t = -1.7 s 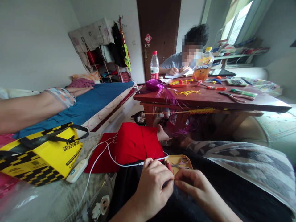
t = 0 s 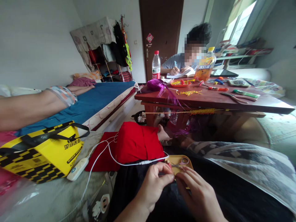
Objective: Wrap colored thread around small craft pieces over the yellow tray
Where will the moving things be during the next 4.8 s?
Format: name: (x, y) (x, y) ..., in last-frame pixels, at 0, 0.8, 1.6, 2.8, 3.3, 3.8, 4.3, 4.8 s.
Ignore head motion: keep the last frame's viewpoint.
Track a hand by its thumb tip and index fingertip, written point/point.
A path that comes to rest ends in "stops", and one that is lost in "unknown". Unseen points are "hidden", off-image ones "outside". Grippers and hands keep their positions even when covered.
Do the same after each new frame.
left hand: (175, 176)/(172, 178) (173, 181)/(172, 180) (173, 171)/(172, 175) (170, 174)/(173, 181) (182, 181)/(183, 184) (185, 181)/(185, 189) (182, 188)/(183, 192) (176, 170)/(172, 185)
right hand: (182, 177)/(176, 178) (183, 182)/(174, 186) (175, 184)/(174, 190) (173, 177)/(177, 189) (178, 174)/(180, 186) (180, 176)/(179, 180) (181, 174)/(178, 177) (184, 184)/(176, 180)

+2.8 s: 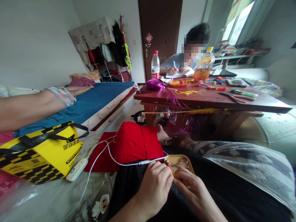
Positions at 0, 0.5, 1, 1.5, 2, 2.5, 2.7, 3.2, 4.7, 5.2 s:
left hand: (170, 174)/(172, 181) (181, 181)/(182, 183) (184, 181)/(184, 188) (182, 188)/(182, 192) (176, 169)/(171, 185) (175, 171)/(171, 181) (175, 171)/(170, 184) (177, 176)/(172, 190) (176, 171)/(174, 181) (176, 170)/(174, 182)
right hand: (172, 177)/(176, 188) (178, 174)/(180, 186) (179, 176)/(178, 180) (181, 174)/(177, 177) (183, 183)/(175, 180) (179, 181)/(173, 179) (178, 183)/(173, 184) (181, 185)/(175, 183) (176, 179)/(176, 184) (176, 181)/(174, 183)

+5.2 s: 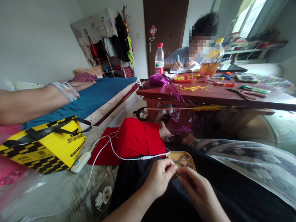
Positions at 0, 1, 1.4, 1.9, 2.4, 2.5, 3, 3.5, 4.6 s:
small yellow thread-wrapped craft piece: hidden (180, 177) (172, 165) (172, 163) hidden hidden hidden hidden (180, 169)
green-handled needle tool: (182, 171) (182, 171) (182, 171) (188, 171) (195, 171) (197, 171) (198, 179) (196, 181) (236, 199)
left hand: (178, 166)/(176, 177) (181, 171)/(177, 182) (174, 164)/(171, 174) (171, 162)/(170, 171) (180, 173)/(180, 184) (182, 175)/(187, 178) (183, 173)/(184, 175) (183, 173)/(186, 176) (175, 172)/(178, 174)
right hand: (178, 176)/(176, 178) (184, 171)/(182, 172) (187, 172)/(185, 174) (186, 171)/(186, 172) unknown

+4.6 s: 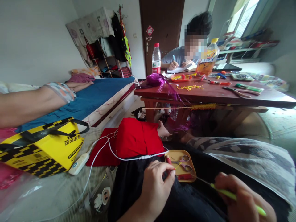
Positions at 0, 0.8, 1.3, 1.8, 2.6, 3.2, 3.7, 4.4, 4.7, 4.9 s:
small yellow thread-wrapped craft piece: (177, 168) (180, 170) (179, 170) hidden hidden hidden hidden (179, 182) (182, 182) (188, 182)
green-handled needle tool: (229, 195) (220, 198) (216, 195) (181, 179) (214, 163) hidden hidden hidden hidden hidden
wooden spool of red thread: (168, 160) (168, 160) (168, 160) (168, 160) (179, 177) (192, 198) (190, 202) outside outside (176, 186)
left hand: (172, 171)/(176, 173) (176, 173)/(177, 179) (177, 174)/(178, 179) (174, 173)/(178, 177) (173, 166)/(175, 169) (197, 217)/(189, 195) (204, 219)/(191, 198) outside/(179, 214) outside (182, 188)/(181, 196)
right hand: (233, 183)/(215, 189) (225, 196)/(207, 198) (206, 185)/(199, 191) (182, 180)/(181, 177) (211, 152)/(207, 153) (209, 167)/(200, 167) (196, 169)/(193, 181) (180, 187)/(189, 201) (183, 180)/(191, 194) (187, 184)/(191, 195)

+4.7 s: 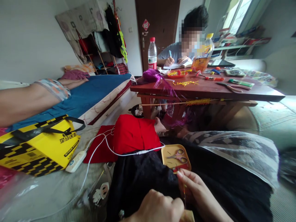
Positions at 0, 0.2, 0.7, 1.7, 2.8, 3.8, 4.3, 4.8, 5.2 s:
small yellow thread-wrapped craft piece: (177, 173) (182, 173) (170, 181) (172, 172) (171, 172) hidden hidden hidden (150, 128)
wooden spool of red thread: (186, 216) (171, 177) (176, 188) (187, 211) (185, 208) (144, 147) (150, 150) (158, 154) (165, 158)
left hand: outside/(175, 216) (176, 178)/(175, 186) outside/(179, 211) (200, 220)/(182, 217) (192, 218)/(177, 209) (139, 135)/(144, 137) (174, 148)/(173, 147) (186, 160)/(188, 163) (144, 129)/(144, 131)
right hand: (177, 171)/(185, 184) (181, 174)/(185, 185) (170, 182)/(181, 192) (175, 167)/(181, 179) (172, 177)/(179, 186) unknown

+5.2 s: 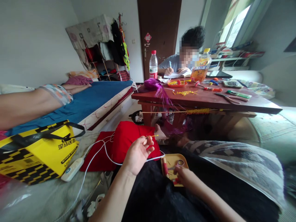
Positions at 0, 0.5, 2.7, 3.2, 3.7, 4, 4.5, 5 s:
small yellow thread-wrapped craft piece: (151, 137) (160, 163) hidden (163, 155) (165, 159) (165, 160) (167, 166) (175, 174)
small pink-handled scissors: (177, 165) (179, 169) (187, 174) (185, 163) (178, 166) (178, 166) (178, 166) hidden
red lighter: (177, 181) (177, 181) hidden hidden hidden hidden (185, 169) (195, 172)
left hand: (145, 138)/(145, 140) (157, 150)/(154, 157) unknown
right hand: (173, 173)/(175, 174) (187, 169)/(185, 169) (183, 177)/(187, 191) (186, 167)/(188, 164) unknown

